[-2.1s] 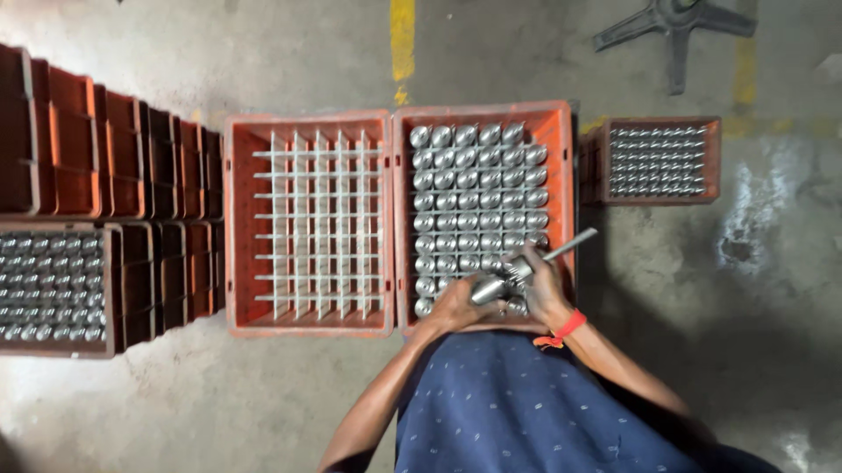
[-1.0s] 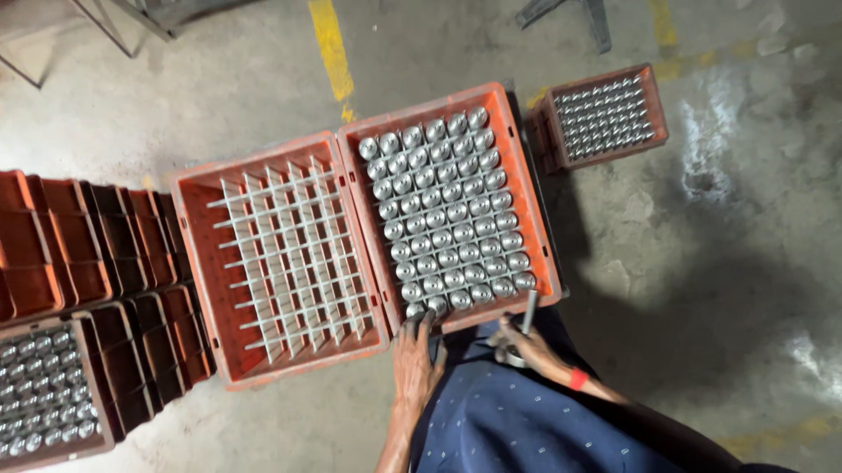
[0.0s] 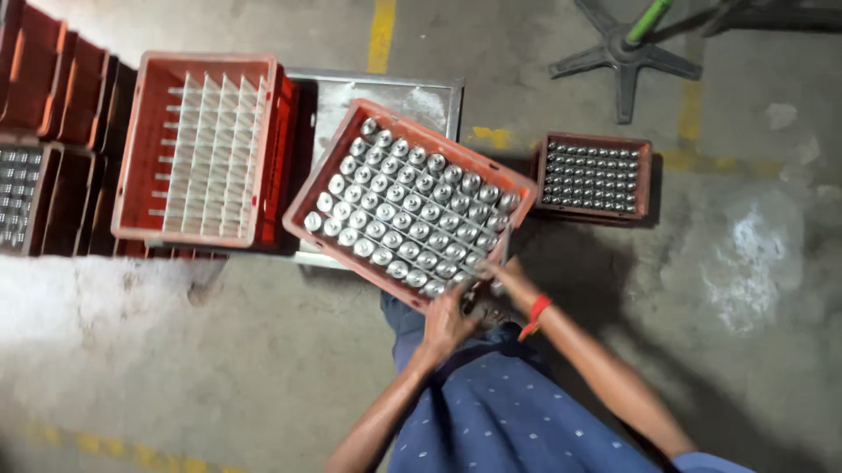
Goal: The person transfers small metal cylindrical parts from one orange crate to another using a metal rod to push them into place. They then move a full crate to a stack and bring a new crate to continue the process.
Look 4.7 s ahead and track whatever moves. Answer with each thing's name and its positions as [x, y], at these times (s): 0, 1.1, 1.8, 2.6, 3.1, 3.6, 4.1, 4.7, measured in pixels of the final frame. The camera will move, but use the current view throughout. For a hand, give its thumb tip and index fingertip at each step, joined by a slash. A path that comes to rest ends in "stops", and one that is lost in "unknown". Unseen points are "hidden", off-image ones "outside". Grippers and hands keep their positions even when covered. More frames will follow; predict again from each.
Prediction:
metal rod tool: [501, 256] hidden hidden [687, 219] [610, 236] [514, 257] [286, 180] [388, 189]
orange crate full of metal cylinders: [410, 210] [454, 272] [604, 154] [514, 181] stops
orange crate with white divider grid: [201, 151] [201, 151] [201, 151] [201, 151] [201, 151] [201, 151] [201, 151] [315, 172]
left hand: [467, 307]/[458, 284] [351, 348]/[341, 354] [532, 199]/[515, 204] [570, 252]/[541, 256] [525, 347]/[510, 359] [431, 394]/[425, 401] [373, 420]/[368, 431] [306, 356]/[299, 359]
right hand: [474, 253]/[481, 236] [535, 289]/[546, 282] [634, 213]/[647, 215] [656, 208]/[650, 218] [599, 247]/[589, 217] [466, 270]/[469, 276] [244, 166]/[254, 186] [367, 199]/[375, 205]

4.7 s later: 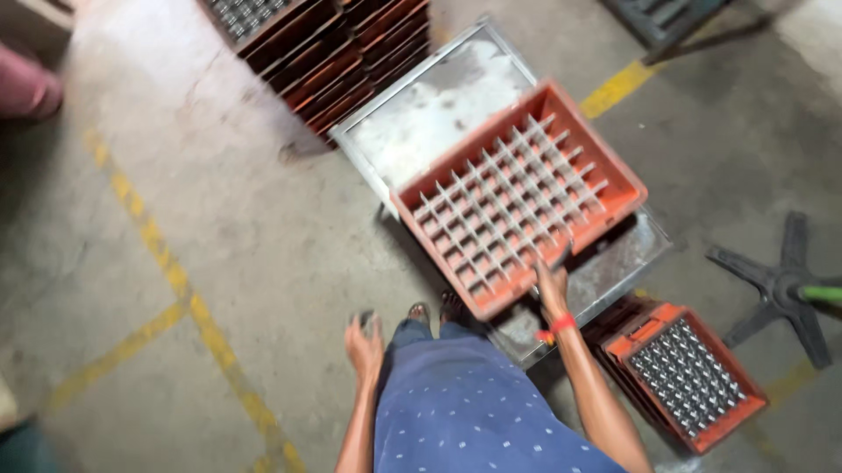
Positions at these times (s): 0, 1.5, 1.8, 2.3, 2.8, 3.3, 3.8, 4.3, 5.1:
metal rod tool: [556, 263] [651, 374] [414, 288] [330, 184] [308, 111] [327, 78] [279, 122] [278, 133] [345, 203]
orange crate with white divider grid: [518, 200] [579, 269] [569, 286] stops
brownish crate full of metal cylinders: [250, 13] [250, 13] [250, 13] [250, 13] [250, 13] outside [256, 13] [258, 24] [274, 119]
left hand: [378, 316]/[368, 310] [375, 269]/[374, 259] [274, 274]/[302, 275] [251, 170]/[290, 162] [183, 107]/[209, 104] [160, 159]/[164, 168] [245, 12]/[247, 5] outside [234, 74]/[243, 84]
right hand: [534, 255]/[531, 261] [654, 342]/[632, 341] [428, 282]/[425, 278] [319, 183]/[327, 186] [286, 103]/[290, 116] [306, 61]/[324, 85] [270, 102]/[269, 125] [262, 113]/[272, 125] [325, 196]/[345, 204]

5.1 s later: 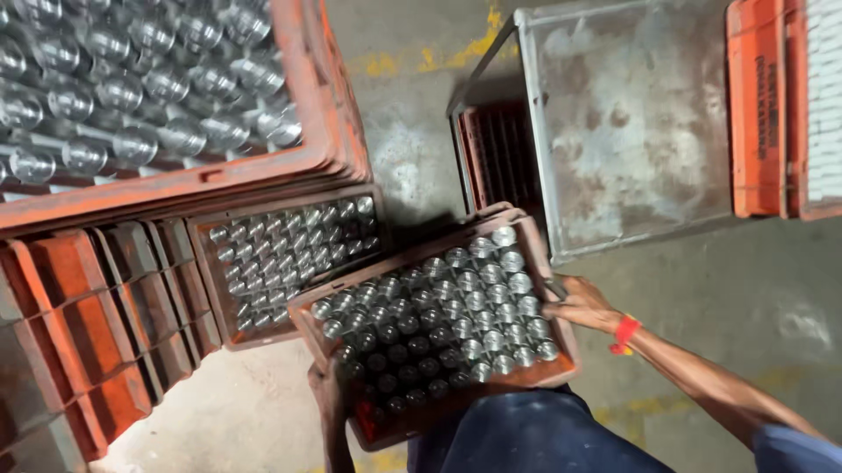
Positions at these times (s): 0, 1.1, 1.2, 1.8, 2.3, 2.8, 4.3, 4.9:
metal rod tool: [555, 289] hidden hidden [630, 262] [750, 174] outside outside outside
orange crate with white divider grid: [796, 108] [796, 108] [796, 108] [796, 108] [836, 94] [789, 95] [798, 93] [816, 91]
brownish crate full of metal cylinders: [434, 328] [639, 139] [640, 133] [637, 133] [672, 118] [665, 119] stops
left hand: [338, 350]/[342, 342] [627, 39]/[593, 26] [640, 34]/[609, 18] [641, 29]/[616, 4] [586, 175]/[567, 161] [546, 236]/[520, 243] [630, 192]/[609, 195] [622, 203]/[609, 196]
right hand: [543, 307]/[547, 289] [606, 256]/[601, 258] [604, 252]/[598, 254] [611, 253]/[597, 266] outside outside [821, 67]/outside outside

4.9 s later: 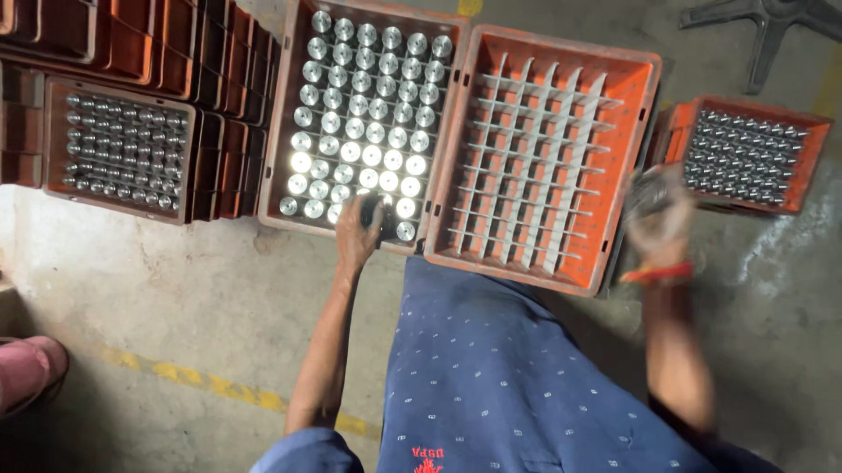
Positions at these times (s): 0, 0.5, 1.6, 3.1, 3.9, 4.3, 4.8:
metal rod tool: [650, 200] [578, 245] [554, 226] [574, 238] [548, 218] [553, 230] [590, 242]
shiny metal cylinder: [405, 231] [405, 231] [454, 225] [455, 240] stops
shiny metal cylinder: [407, 208] [407, 208] [407, 208] [399, 205] [498, 250] [490, 256] [474, 244]
left hand: [380, 205]/[371, 195] [384, 209]/[374, 194] [471, 232]/[458, 220] [387, 223]/[387, 195] [501, 261]/[493, 238] [495, 272]/[484, 244] [415, 234]/[423, 223]
right hand: [671, 169]/[658, 178] [564, 226]/[551, 233] [524, 219]/[521, 208] [555, 223]/[540, 233] [517, 210]/[518, 200] [528, 220]/[528, 211] [565, 227]/[563, 222]

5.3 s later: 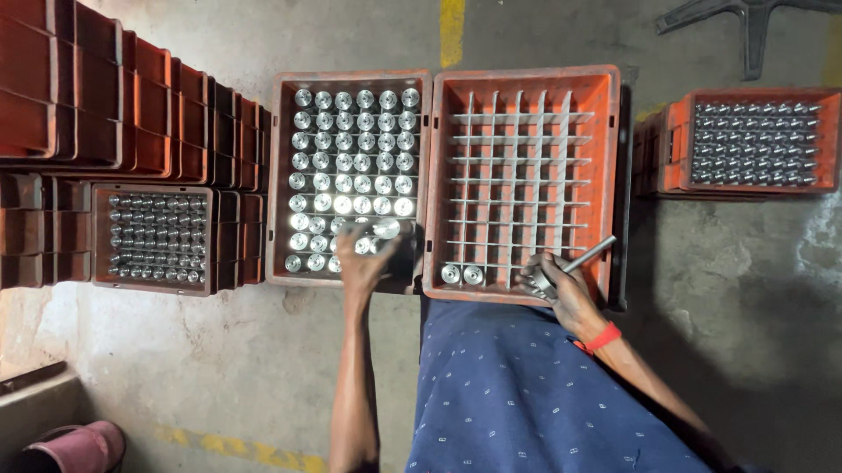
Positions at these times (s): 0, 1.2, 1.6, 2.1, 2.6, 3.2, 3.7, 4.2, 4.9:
metal rod tool: [572, 265] [592, 251] [593, 260] [585, 264] [552, 247] [595, 249] [595, 262] [581, 266] [549, 244]
shiny metal cylinder: [384, 229] [495, 279] stops
shiny metal cylinder: [403, 206] [403, 206] [403, 206] [397, 236] [508, 280] [521, 285] stops
shiny metal cylinder: [404, 185] [404, 185] [404, 185] [404, 185] [404, 185] [404, 185] [404, 185] [397, 217] [513, 280]
left hand: [397, 239]/[374, 220] [476, 295]/[492, 272] [404, 229]/[390, 204] [409, 237]/[392, 218] [518, 299]/[514, 283] [501, 300]/[518, 285] [411, 198]/[391, 178] [405, 222]/[403, 211] [528, 298]/[518, 274]
right hand: [545, 255]/[531, 261] [561, 240]/[559, 233] [563, 250]/[561, 241] [553, 257]/[550, 247] [513, 245]/[511, 236] [564, 238]/[563, 231] [564, 251]/[563, 242] [549, 260]/[546, 250] [519, 244]/[515, 239]

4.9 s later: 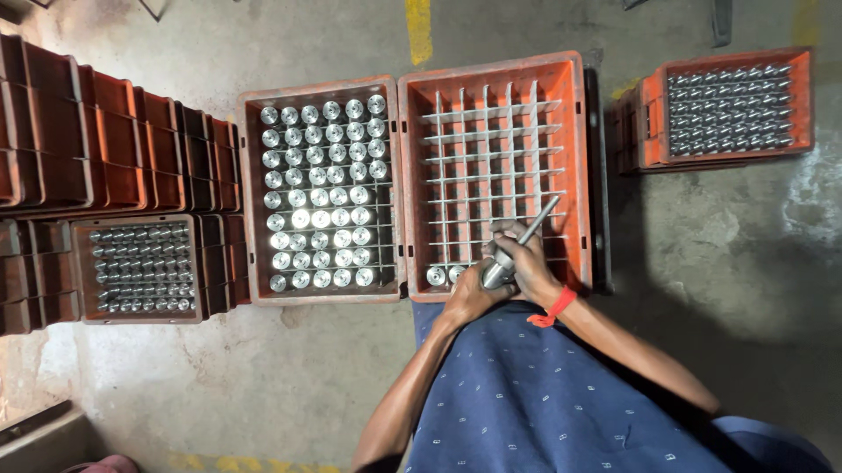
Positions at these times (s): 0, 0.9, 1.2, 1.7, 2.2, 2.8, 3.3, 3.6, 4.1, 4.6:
metal rod tool: [528, 233] [578, 244] [573, 249] [536, 227] [552, 233] [616, 237] [593, 242] [595, 248] [539, 234] [586, 218]
shiny metal cylinder: [496, 272] [529, 268] stops
shiny metal cylinder: [378, 169] [378, 169] [362, 172] [472, 258] [505, 273] [547, 275] hidden hidden hidden hidden
shiny metal cylinder: [376, 148] [376, 148] [376, 148] [376, 148] [376, 148] [376, 148] [376, 148] [350, 177] [495, 272] [467, 264]
left hand: [513, 288]/[500, 265] [390, 179]/[364, 160] [381, 178]/[359, 168] [483, 263]/[473, 246] [521, 291]/[507, 267] [460, 241]/[459, 231] [394, 146]/[366, 127] [378, 183]/[355, 169] [507, 288]/[498, 267] [476, 277]/[461, 253]
right hand: [498, 236]/[494, 231] [548, 237]/[545, 228] [543, 245]/[540, 237] [501, 227]/[499, 218] [523, 231]/[520, 223] [584, 226]/[582, 216] [562, 234]/[559, 225] [558, 241]/[556, 233] [503, 233]/[500, 225] [545, 216]/[543, 207]

